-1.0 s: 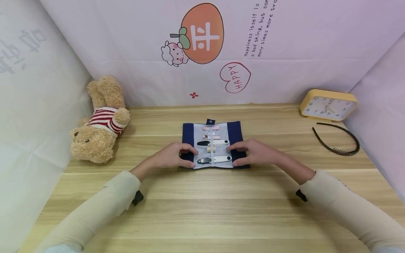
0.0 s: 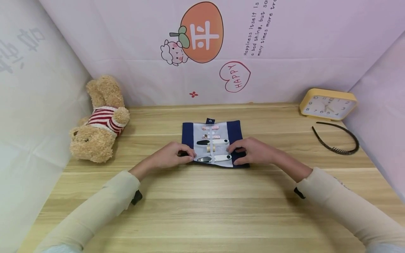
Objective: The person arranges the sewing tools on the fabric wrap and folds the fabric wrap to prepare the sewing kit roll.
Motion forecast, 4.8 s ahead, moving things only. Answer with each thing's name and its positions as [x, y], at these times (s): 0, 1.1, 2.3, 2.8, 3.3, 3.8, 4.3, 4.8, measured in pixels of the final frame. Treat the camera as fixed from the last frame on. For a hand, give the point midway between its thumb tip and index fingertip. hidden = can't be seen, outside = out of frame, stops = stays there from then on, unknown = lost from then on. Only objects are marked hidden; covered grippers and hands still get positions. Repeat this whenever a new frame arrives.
left hand: [197, 159] [196, 154] [193, 145] [213, 152] [212, 149] [213, 147] stops
right hand: [235, 159] [236, 155] [235, 144] [235, 143] [227, 142] [222, 149] [222, 146] [222, 140]

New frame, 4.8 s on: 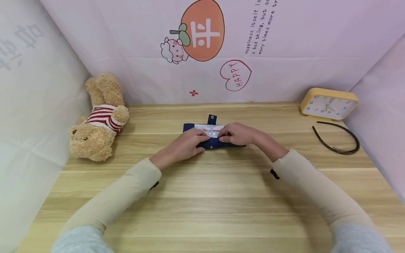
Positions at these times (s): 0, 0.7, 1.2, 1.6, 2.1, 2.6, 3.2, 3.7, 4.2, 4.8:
left hand: [212, 145] [212, 140] [211, 139] [211, 136] [211, 134] [212, 131] stops
right hand: [223, 139] [222, 141] [221, 135] [220, 137] [219, 133] [220, 129] [219, 123] [220, 118] [219, 115] [217, 116]

